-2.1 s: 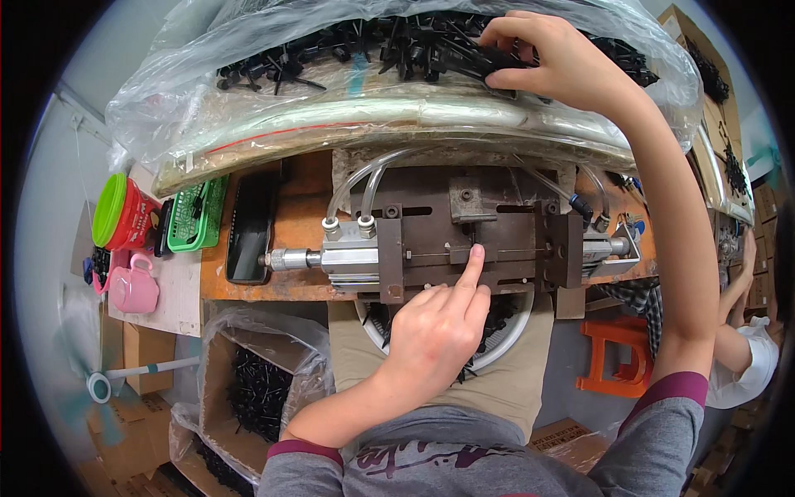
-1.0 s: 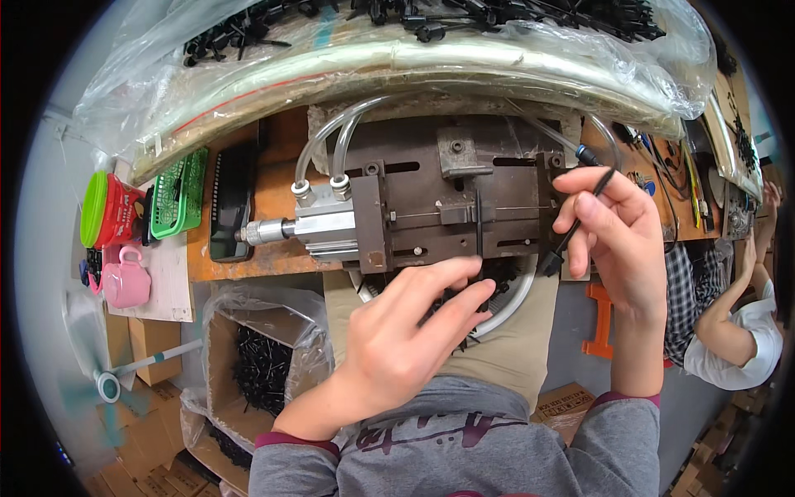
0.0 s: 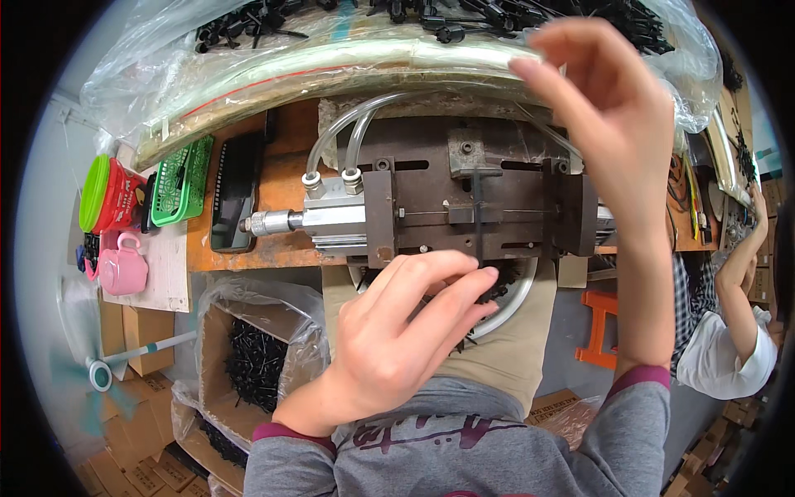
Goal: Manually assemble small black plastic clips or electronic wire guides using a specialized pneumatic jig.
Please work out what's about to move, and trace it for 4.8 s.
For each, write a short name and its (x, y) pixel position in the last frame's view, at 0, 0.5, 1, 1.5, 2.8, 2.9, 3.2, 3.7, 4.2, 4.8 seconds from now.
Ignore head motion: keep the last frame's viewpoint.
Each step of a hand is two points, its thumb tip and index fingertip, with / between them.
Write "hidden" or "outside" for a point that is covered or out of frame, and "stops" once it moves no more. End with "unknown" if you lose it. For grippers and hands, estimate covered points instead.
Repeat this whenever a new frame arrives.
black plastic stem clip: (478, 221) (477, 203) (476, 203) (493, 246) hidden hidden hidden hidden hidden hidden
black plastic stem clip: hidden hidden hidden hidden hidden hidden (522, 143) (478, 219) (476, 214) hidden
black plastic stem clip: hidden hidden hidden hidden (593, 22) (591, 24) (569, 113) (595, 215) (560, 246) (476, 212)
left hand: (472, 310)/(486, 271) (479, 282)/(478, 260) (474, 280)/(474, 260) (488, 335)/(492, 307) (497, 36)/outside (519, 42)/outside (524, 177)/(516, 96) (473, 298)/(479, 272) (484, 294)/(494, 258) (476, 288)/(479, 266)
right hand: (521, 67)/(521, 45) (509, 23)/(513, 7) (509, 26)/(493, 2) outside (591, 11)/(577, 1) (594, 12)/(578, 4) (567, 115)/(546, 77) (603, 217)/(599, 168) (546, 254)/(553, 194) (448, 6)/(441, 3)

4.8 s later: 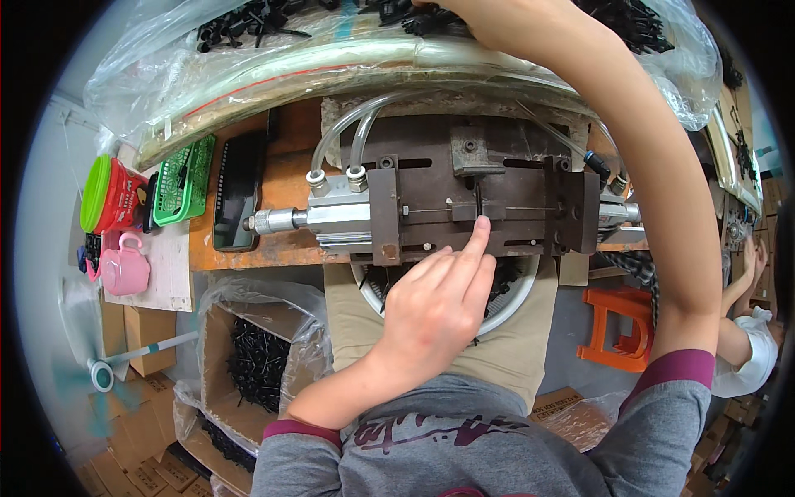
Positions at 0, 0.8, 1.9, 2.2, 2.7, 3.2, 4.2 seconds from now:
bunch of black plastic stem clips: (429, 20) (593, 2) (600, 243) (568, 277) (542, 309) (589, 296) (593, 306)
black plastic stem clip: hidden hidden hidden (548, 228) (500, 261) (481, 204) hidden
left hand: (480, 285)/(483, 263) (482, 235)/(490, 183) (474, 280)/(481, 256) (477, 281)/(487, 250) (503, 330)/(506, 281) (474, 280)/(481, 255) (475, 278)/(481, 255)
right hand: (451, 5)/(444, 2) outside (574, 241)/(598, 211) (556, 280)/(561, 250) (519, 315)/(514, 283) (559, 283)/(570, 262) (559, 287)/(571, 264)

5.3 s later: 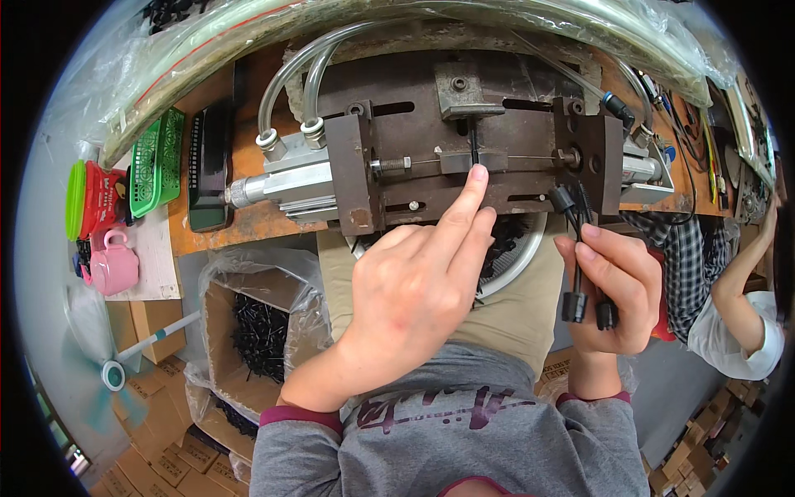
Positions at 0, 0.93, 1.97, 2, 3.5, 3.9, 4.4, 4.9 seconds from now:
bunch of black plastic stem clips: (584, 258) (579, 227) (550, 271) (547, 271) hidden hidden hidden hidden
black plastic stem clip: hidden hidden hidden hidden hidden hidden (502, 270) (482, 244)
left hand: (474, 251)/(482, 217) (488, 252)/(500, 211) (488, 363)/(504, 336) (486, 363)/(503, 337) (447, 330)/(453, 312) (447, 275)/(449, 250) (452, 288)/(450, 254) (475, 311)/(483, 285)
right hand: (553, 252)/(578, 246) (566, 228)/(586, 209) (610, 190)/(540, 187) (611, 190)/(545, 184) (495, 240)/(492, 218) (520, 231)/(530, 222) (510, 211)/(508, 212) (533, 252)/(515, 237)

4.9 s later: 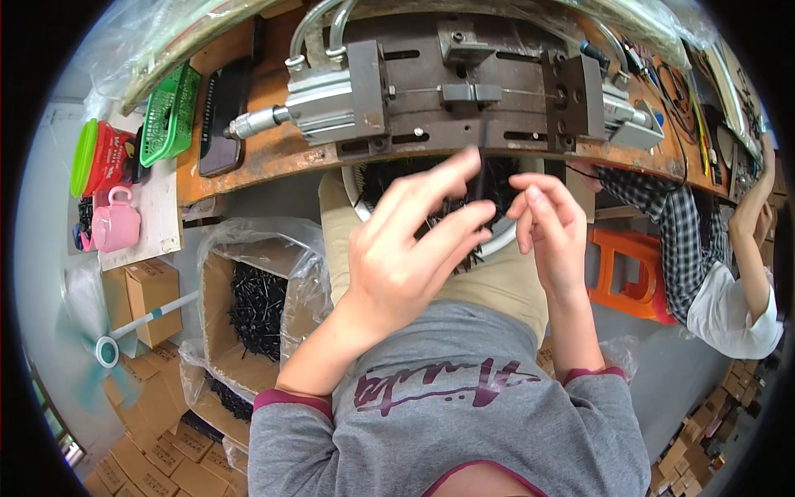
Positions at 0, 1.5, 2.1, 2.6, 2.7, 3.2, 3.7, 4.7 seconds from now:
white round basket of black parts: (442, 199) (444, 190) (441, 181) (446, 202) stops
left hand: (476, 237)/(483, 204) (355, 184)/(340, 165) (348, 185)/(341, 171) (375, 220)/(365, 188) (398, 215)/(394, 177) outside outside (442, 169)/(456, 111)
right hand: (530, 191)/(513, 180) (456, 176)/(421, 144) (460, 232)/(459, 228) (467, 273)/(464, 263) (490, 245)/(494, 235) outside outside outside

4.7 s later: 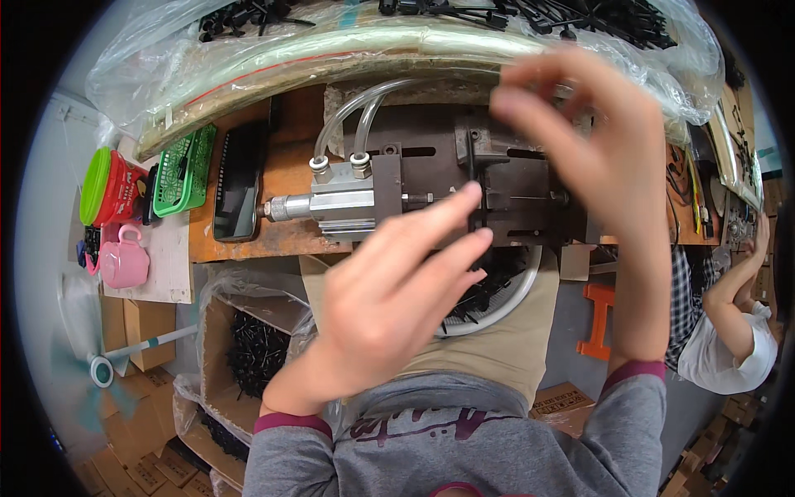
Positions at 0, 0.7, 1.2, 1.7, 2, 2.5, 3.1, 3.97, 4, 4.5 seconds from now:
black plastic stem clip: (476, 186) (492, 199) hidden hidden hidden hidden hidden hidden hidden hidden
black plastic stem clip: hidden hidden (525, 225) (491, 191) (492, 216) hidden hidden hidden hidden hidden
black plastic stem clip: hidden hidden (539, 188) (609, 243) (586, 268) (490, 190) hidden hidden hidden hidden
black plastic stem clip: hidden (509, 22) (555, 189) (604, 235) (564, 241) (595, 231) (491, 203) (493, 188) (490, 188) hidden
bunch of black plastic stem clips: hidden hidden hidden hidden hidden hidden hidden (472, 8) (466, 7) (493, 18)
left hand: (458, 278)/(479, 233) (495, 273)/(504, 241) (498, 295)/(519, 260) (483, 275)/(492, 243) (508, 319)/(541, 289) (479, 269)/(487, 244) (474, 283)/(491, 256) (479, 268)/(486, 247) (479, 268)/(487, 246) (519, 248)/(516, 164)
right hand: (510, 105)/(519, 78) (535, 39)/(526, 20) (539, 252)/(529, 198) (574, 246)/(578, 229) (537, 257)/(545, 263) (585, 242)/(578, 222) (596, 29)/(600, 4) (504, 12)/outside (498, 7)/outside (500, 11)/outside

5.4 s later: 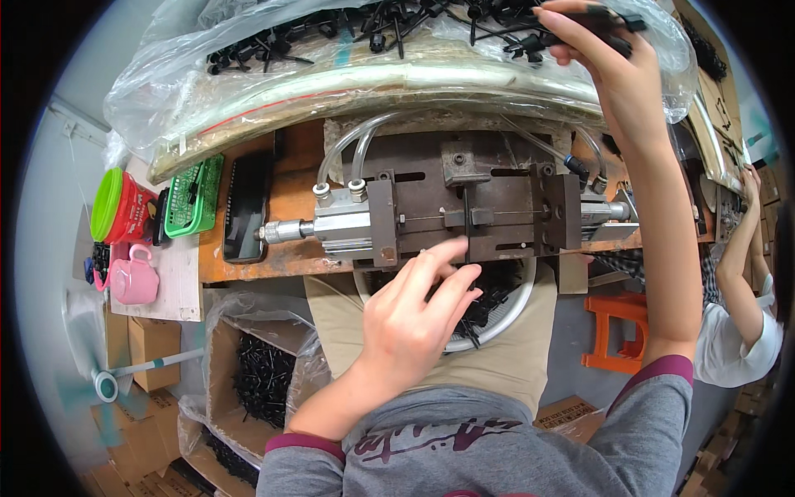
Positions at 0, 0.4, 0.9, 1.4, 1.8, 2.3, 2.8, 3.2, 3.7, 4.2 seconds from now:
bunch of black plastic stem clips: (584, 32) (601, 221) (529, 287) (577, 291) (547, 327) (583, 286) (575, 257) (598, 269) (552, 280) (581, 270)
black plastic stem clip: (467, 226) (468, 209) (467, 246) hidden hidden hidden hidden hidden hidden hidden
black plastic stem clip: hidden hidden (503, 264) (468, 212) (468, 234) hidden hidden hidden hidden hidden
black plastic stem clip: hidden hidden hidden hidden (491, 281) (470, 213) (468, 231) hidden hidden hidden
black plastic stem clip: hidden hidden hidden hidden hidden hidden (530, 281) (468, 213) (469, 234) hidden
black plastic stem clip: hidden hidden hidden hidden hidden hidden hidden hidden (524, 326) (468, 208)
left hand: (469, 295)/(470, 271) (471, 282)/(470, 259) (494, 320)/(501, 282) (465, 285)/(469, 257) (499, 321)/(504, 278) (468, 284)/(476, 258) (501, 346)/(513, 315) (473, 289)/(470, 266) (514, 370)/(529, 325) (467, 275)/(470, 256)
right hand: (555, 23)/(549, 12) (571, 193)/(583, 172) (511, 284)/(511, 250) (541, 277)/(573, 269) (513, 331)/(512, 300) (550, 277)/(573, 256) (561, 249)/(549, 235) (567, 254)/(582, 224) (531, 290)/(530, 251) (541, 298)/(594, 237)

